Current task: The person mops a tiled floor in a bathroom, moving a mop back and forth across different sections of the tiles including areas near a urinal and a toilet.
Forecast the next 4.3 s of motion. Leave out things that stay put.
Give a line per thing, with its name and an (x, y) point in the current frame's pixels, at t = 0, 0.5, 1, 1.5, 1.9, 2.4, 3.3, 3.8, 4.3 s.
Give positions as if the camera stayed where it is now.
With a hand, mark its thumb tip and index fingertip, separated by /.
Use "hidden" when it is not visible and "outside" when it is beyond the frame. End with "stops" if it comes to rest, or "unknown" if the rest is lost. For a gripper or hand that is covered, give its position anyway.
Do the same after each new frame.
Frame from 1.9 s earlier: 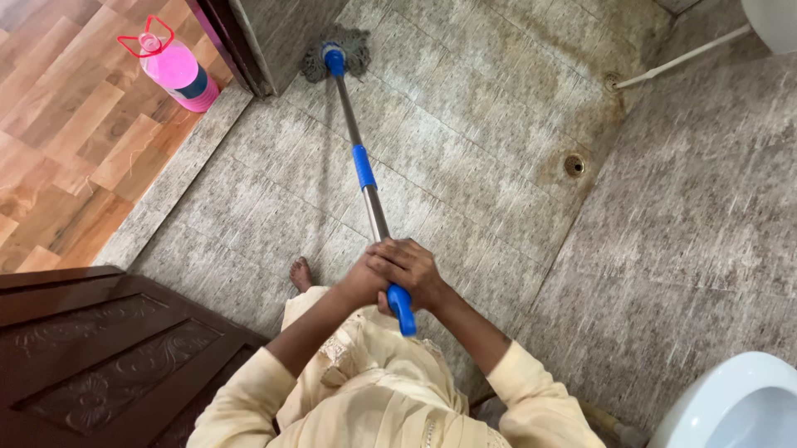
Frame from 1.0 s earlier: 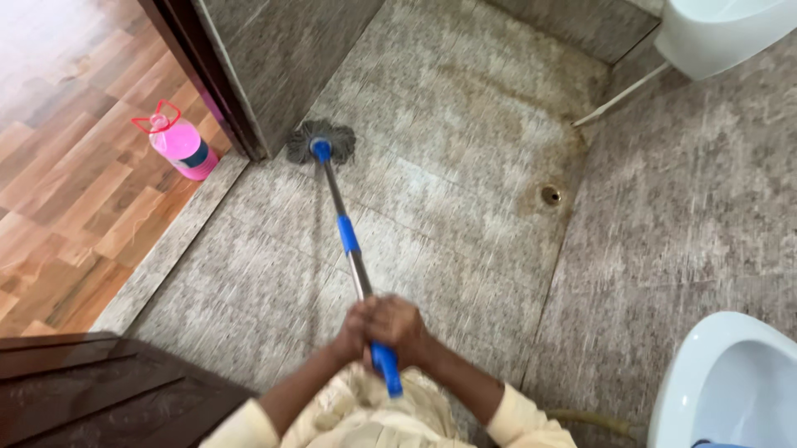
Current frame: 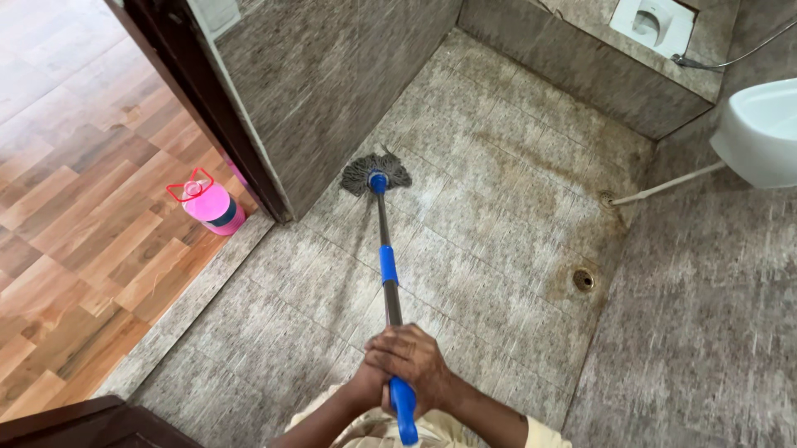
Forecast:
string mop with blue and steel handle: (387, 264) (396, 161) (384, 126) (365, 128) (385, 116) (372, 137) (410, 148) (398, 147) (390, 118)
left hand: (407, 372)/(412, 361) (403, 239)/(407, 234) (392, 196)/(394, 199) (356, 219)/(369, 209) (377, 184)/(385, 182) (351, 232)/(362, 229) (406, 233)/(415, 229) (393, 249)/(402, 245) (379, 210)/(380, 209)
right hand: (381, 386)/(368, 356) (382, 233)/(377, 212) (367, 182)/(365, 165) (332, 187)/(337, 166) (353, 169)/(356, 145) (333, 189)/(339, 169) (387, 204)/(394, 180) (379, 202)/(388, 182) (374, 158)/(377, 143)

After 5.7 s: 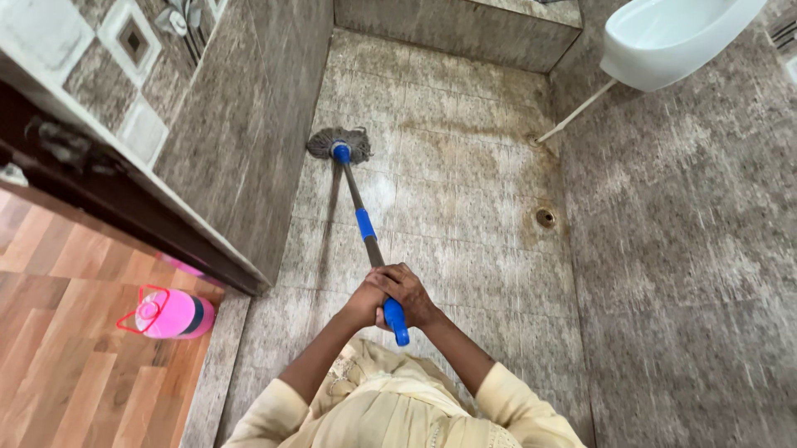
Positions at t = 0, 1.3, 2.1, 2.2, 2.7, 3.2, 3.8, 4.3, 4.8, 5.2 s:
string mop with blue and steel handle: (365, 224) (368, 400) outside outside (339, 430) (337, 414) (339, 440) outside (349, 410) (356, 446)
left hand: (390, 312)/(393, 305) outside outside outside outside outside outside outside outside outside
right hand: (377, 310)/(369, 280) outside outside outside outside outside outside outside outside outside

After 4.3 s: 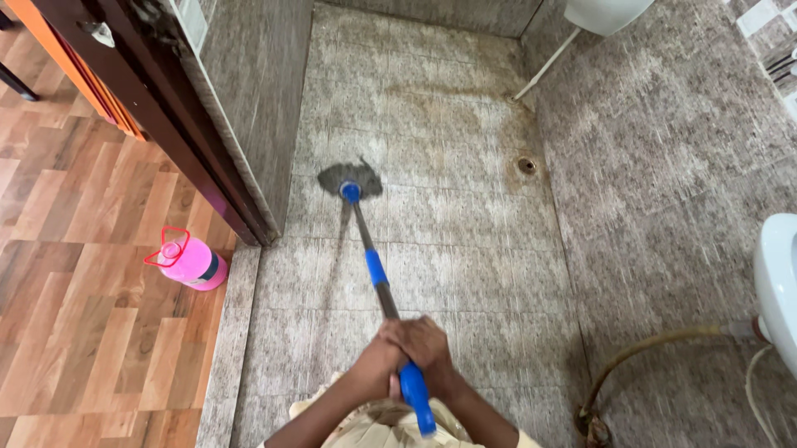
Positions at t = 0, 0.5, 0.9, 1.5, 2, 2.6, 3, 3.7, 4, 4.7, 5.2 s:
string mop with blue and steel handle: (375, 268) (377, 232) (387, 253) (391, 269) (389, 222) (394, 208) (415, 214) (446, 200) (439, 203) (463, 197) (490, 190)
left hand: (400, 374)/(401, 369) (404, 321)/(405, 315) (409, 349)/(408, 346) (416, 381)/(415, 375) (406, 307)/(411, 299) (416, 289)/(420, 285) (456, 289)/(458, 283) (478, 266)/(480, 263) (464, 264)/(463, 263) (485, 253)/(479, 255) (516, 255)/(506, 255)
right hand: (392, 365)/(389, 334) (389, 321)/(385, 287) (392, 340)/(392, 310) (402, 368)/(399, 332) (396, 307)/(394, 275) (405, 284)/(405, 256) (437, 300)/(439, 301) (479, 273)/(481, 290) (466, 280)/(471, 284) (489, 273)/(493, 278) (513, 285)/(520, 285)

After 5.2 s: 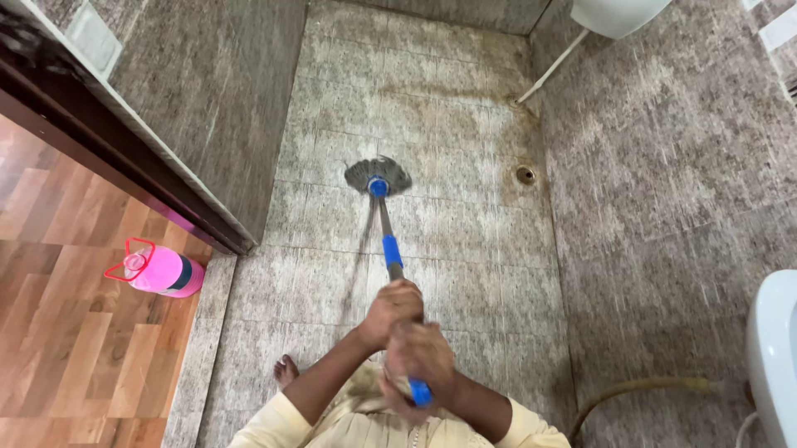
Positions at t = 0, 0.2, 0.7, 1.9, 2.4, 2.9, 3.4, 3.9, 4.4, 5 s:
string mop with blue and steel handle: (391, 251) (388, 244) (398, 237) (411, 211) (425, 243) (442, 211) (434, 200) (445, 223) (443, 206) (430, 194)
left hand: (428, 320)/(416, 319) (423, 309)/(407, 309) (431, 311)/(418, 309) (422, 281)/(419, 273) (452, 320)/(436, 320) (449, 306)/(457, 284) (440, 278)/(443, 267) (463, 354)/(475, 324) (462, 300)/(459, 297) (439, 271)/(433, 271)
right hand: (384, 380)/(394, 379) (392, 379)/(389, 363) (393, 352)/(389, 351) (390, 310)/(393, 312) (426, 378)/(415, 367) (446, 303)/(447, 316) (424, 285)/(423, 288) (447, 346)/(449, 347) (435, 303)/(443, 314) (410, 272)/(418, 282)

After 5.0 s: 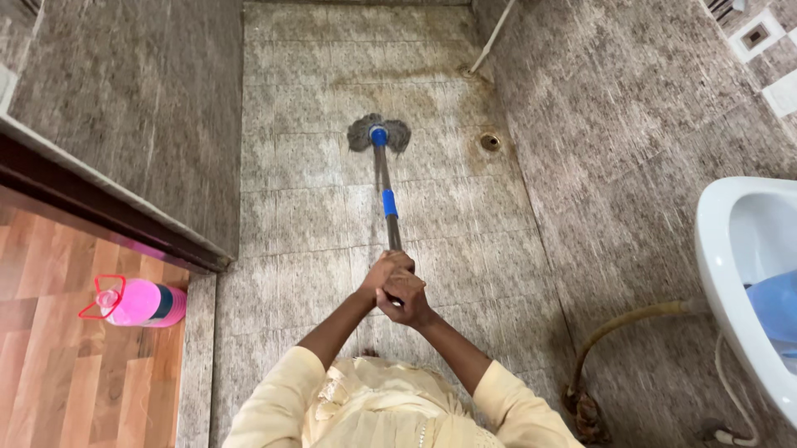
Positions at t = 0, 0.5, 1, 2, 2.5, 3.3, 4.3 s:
string mop with blue and steel handle: (389, 203) (394, 253) (391, 245) (393, 299) (386, 237) (374, 238) (322, 237)
left hand: (415, 279)/(409, 280) (438, 334)/(432, 336) (438, 328)/(431, 333) (448, 416)/(441, 387) (430, 316)/(424, 313) (421, 329)/(410, 323) (373, 309)/(361, 315)
right hand: (382, 292)/(392, 301) (396, 377)/(406, 385) (395, 393)/(417, 394) outside (385, 357)/(395, 358) (371, 365)/(391, 368) (290, 363)/(312, 361)

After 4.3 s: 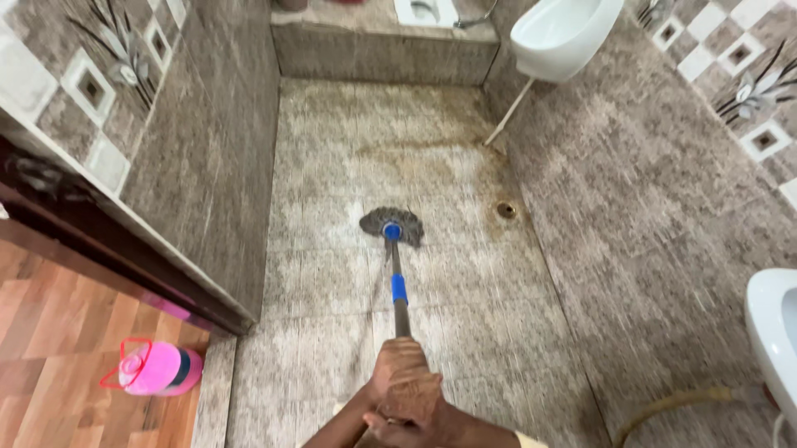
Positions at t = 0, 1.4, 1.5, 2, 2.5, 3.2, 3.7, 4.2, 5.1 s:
string mop with blue and steel handle: (398, 289) (424, 203) (432, 179) (461, 103) (461, 46) (460, 8) outside stops
left hand: (438, 366)/(423, 372) (447, 290)/(432, 289) (451, 261)/(438, 259) (480, 170)/(469, 170) (473, 101)/(469, 98) (478, 53)/(471, 53) (511, 11)/(504, 15) (509, 18)/(503, 24) (529, 15)/(523, 14)
right hand: (372, 409)/(390, 411) (383, 300)/(401, 311) (396, 261)/(409, 269) (442, 158)/(455, 163) (450, 82)/(458, 86) (449, 43)/(455, 48) outside outside outside

